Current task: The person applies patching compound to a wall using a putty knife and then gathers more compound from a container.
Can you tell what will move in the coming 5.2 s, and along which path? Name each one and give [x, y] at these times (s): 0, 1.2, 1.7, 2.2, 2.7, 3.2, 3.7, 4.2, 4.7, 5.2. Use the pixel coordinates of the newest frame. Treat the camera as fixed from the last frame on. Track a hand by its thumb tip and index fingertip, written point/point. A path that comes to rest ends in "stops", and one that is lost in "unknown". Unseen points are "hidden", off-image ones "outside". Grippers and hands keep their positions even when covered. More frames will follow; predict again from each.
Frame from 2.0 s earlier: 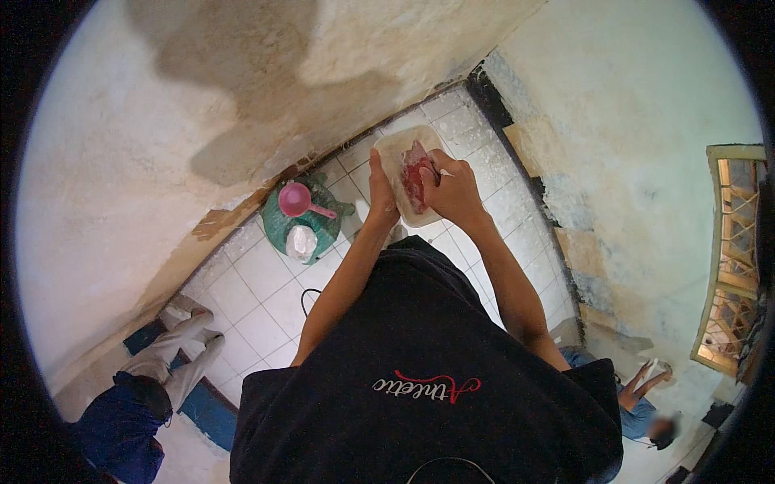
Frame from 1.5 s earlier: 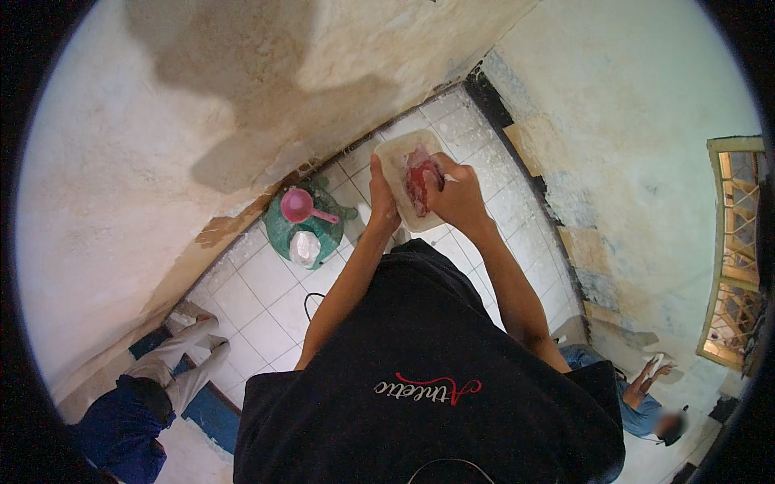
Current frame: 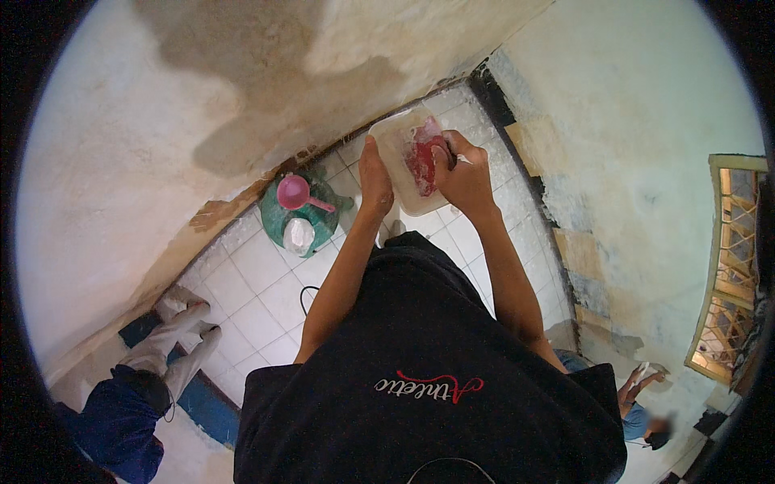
translucent rectangular plastic container: [412, 161] [420, 150] [406, 155] [398, 163] [405, 175] [421, 178] [441, 161] [465, 134] [483, 126] [479, 122]
red putty knife: [426, 155] [417, 154] [407, 147] [409, 157] [420, 169] [436, 170] [454, 154] [483, 132] [504, 118] [493, 115]
left hand: [368, 138]/[394, 136] [370, 152]/[391, 142] [356, 158]/[375, 145] [354, 164]/[367, 156] [367, 163]/[388, 156] [384, 159]/[404, 155] [404, 140]/[423, 140] [430, 118]/[446, 117] [448, 110]/[461, 107] [444, 103]/[457, 101]
right hand: [436, 152]/[436, 144] [433, 178]/[427, 156] [409, 183]/[410, 150] [414, 177]/[409, 161] [427, 170]/[427, 164] [442, 171]/[445, 164] [464, 151]/[465, 149] [492, 127]/[491, 124] [507, 115]/[508, 110] [500, 112]/[497, 108]

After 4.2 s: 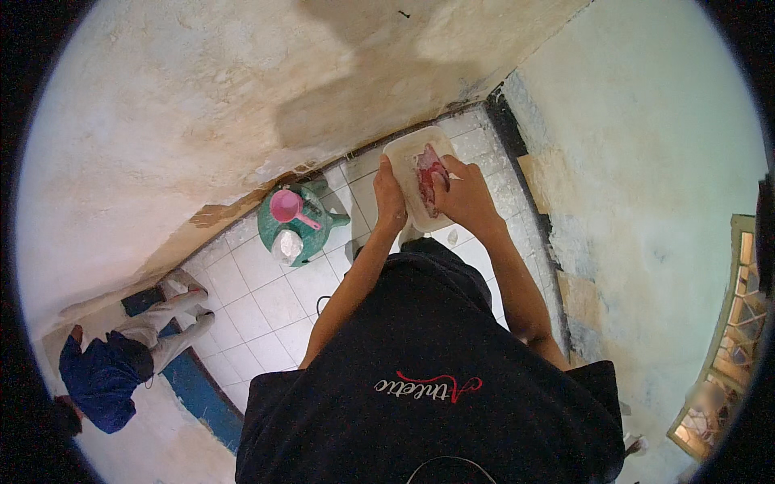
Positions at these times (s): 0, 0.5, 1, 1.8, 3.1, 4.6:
translucent rectangular plastic container: [421, 177] [448, 166] [444, 162] [453, 169] [465, 169] [447, 167]
red putty knife: [430, 178] [462, 162] [453, 157] [471, 164] [485, 165] [483, 186]
left hand: [380, 158]/[405, 155] [404, 149]/[427, 144] [401, 141]/[425, 137] [409, 149]/[436, 144] [423, 148]/[446, 150] [406, 158]/[426, 150]
right hand: [440, 173]/[443, 169] [465, 158]/[470, 152] [461, 154]/[462, 147] [475, 161]/[475, 155] [493, 160]/[495, 155] [485, 186]/[486, 182]

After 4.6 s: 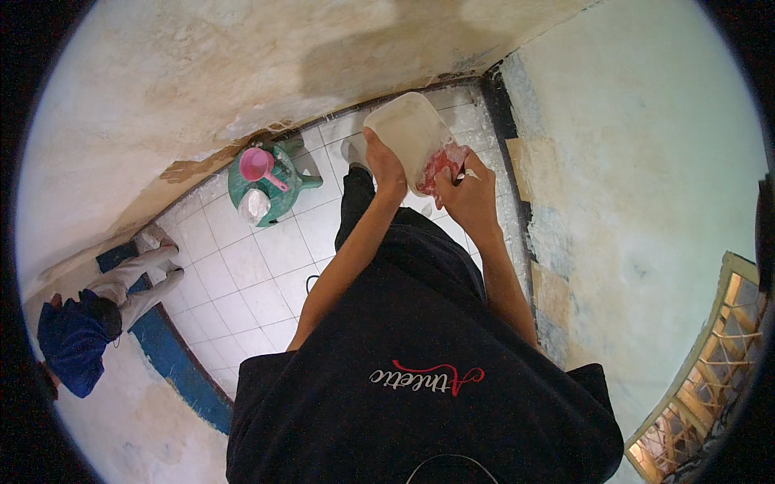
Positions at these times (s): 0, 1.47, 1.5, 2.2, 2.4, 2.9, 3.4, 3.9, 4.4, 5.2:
translucent rectangular plastic container: [411, 142] [401, 137] [401, 137] [417, 147] [416, 149] [399, 148] [395, 125] [384, 93] [324, 144] [311, 161]
red putty knife: [443, 168] [430, 131] [432, 130] [427, 147] [427, 146] [427, 146] [433, 127] [421, 83] [393, 22] [411, 54]
left hand: [363, 128]/[390, 120] [350, 125]/[384, 110] [351, 124]/[386, 109] [370, 120]/[404, 121] [371, 121]/[400, 124] [356, 125]/[388, 120] [356, 100]/[390, 96] [344, 75]/[374, 71] [289, 138]/[309, 126] unknown
right hand: [445, 169]/[448, 165] [438, 134]/[444, 119] [437, 134]/[443, 118] [439, 140]/[440, 122] [439, 142]/[439, 126] [442, 138]/[439, 127] [445, 128]/[437, 116] [434, 82]/[428, 75] [404, 23]/[407, 22] [417, 50]/[412, 43]

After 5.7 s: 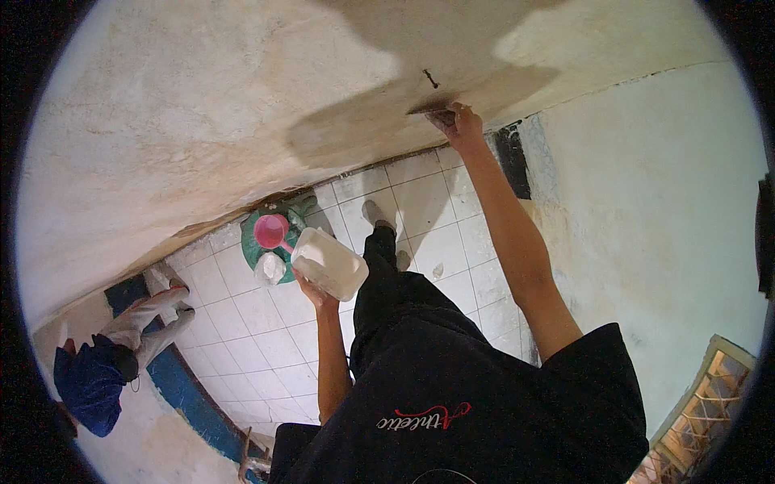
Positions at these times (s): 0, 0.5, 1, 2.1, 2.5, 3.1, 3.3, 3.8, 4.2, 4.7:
translucent rectangular plastic container: [329, 264] [332, 261] [329, 264] [314, 273] [323, 265] [306, 280] [311, 273] [314, 277] [318, 274] [324, 288]
red putty knife: [435, 114] [455, 111] [427, 117] [450, 106] [504, 81] [448, 129] [466, 105] [451, 142] [453, 104] [434, 146]
left hand: [292, 271]/[307, 251] [294, 266]/[310, 246] [293, 271]/[307, 250] [281, 280]/[294, 260] [287, 270]/[303, 250] [276, 284]/[289, 263] [280, 278]/[293, 258] [281, 281]/[293, 261] [284, 282]/[298, 262] [291, 298]/[302, 279]
right hand: [454, 105]/[444, 103] [471, 117]/[461, 106] [434, 115]/[431, 112] [476, 98]/[464, 97] [528, 69]/[512, 68] [463, 125]/[458, 119] [480, 105]/[477, 100] [465, 134]/[458, 132] [478, 96]/[469, 98] [443, 144]/[436, 133]

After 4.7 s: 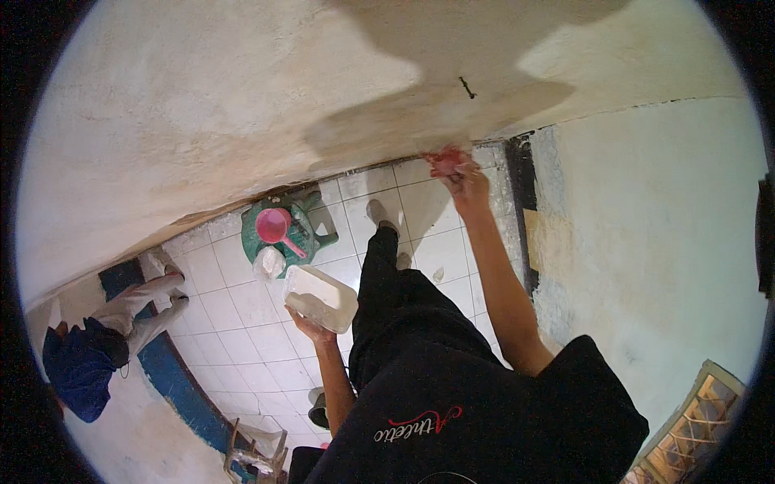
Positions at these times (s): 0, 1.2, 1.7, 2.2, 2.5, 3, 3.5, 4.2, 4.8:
translucent rectangular plastic container: [321, 298] [379, 258] [427, 261] [426, 258] [410, 238] [351, 263] [327, 280] [312, 292] [311, 296]
red putty knife: [448, 160] [475, 260] [441, 277] [453, 262] [458, 239] [424, 131] [438, 128] [400, 124] [420, 151]
left hand: [286, 307]/[299, 287] [321, 253]/[352, 227] [375, 250]/[412, 230] [378, 243]/[413, 224] [361, 228]/[393, 207] [310, 262]/[329, 239] [287, 292]/[302, 267] [277, 305]/[289, 280] [275, 309]/[288, 285]
right hand: [458, 159]/[452, 145] [504, 266]/[495, 249] [447, 275]/[462, 259] [474, 251]/[477, 241] [475, 249]/[468, 227] [438, 126]/[427, 123] [452, 131]/[441, 121] [419, 118]/[415, 115] [434, 163]/[430, 140]

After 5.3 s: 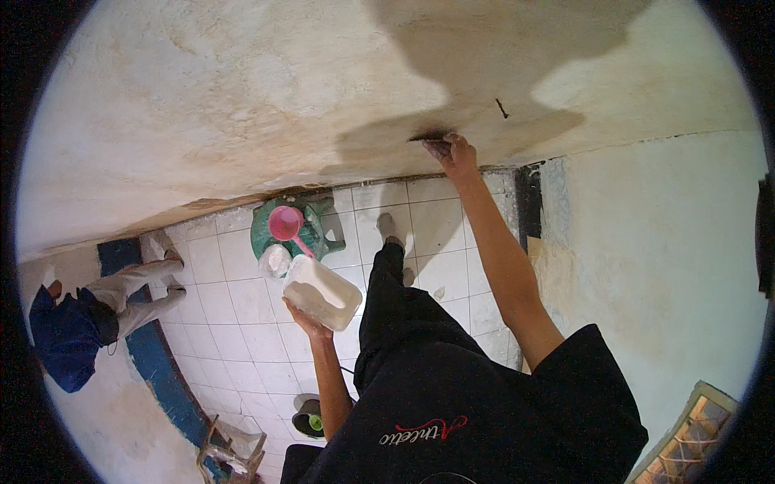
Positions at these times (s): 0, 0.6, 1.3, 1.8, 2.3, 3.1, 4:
translucent rectangular plastic container: [322, 292] [337, 283] [331, 291] [329, 291] [368, 267] [463, 265] [471, 224]
red putty knife: [434, 144] [486, 129] [462, 168] [435, 124] [484, 225] [473, 271] [517, 235]
left hand: [286, 298]/[300, 278] [296, 287]/[313, 265] [292, 299]/[308, 279] [292, 296]/[308, 276] [323, 261]/[343, 241] [424, 243]/[459, 232] [435, 198]/[462, 194]
right hand: [452, 137]/[443, 133] [504, 146]/[493, 130] [480, 175]/[473, 156] [450, 123]/[446, 121] [501, 236]/[497, 217] [488, 273]/[496, 258] [527, 244]/[525, 230]

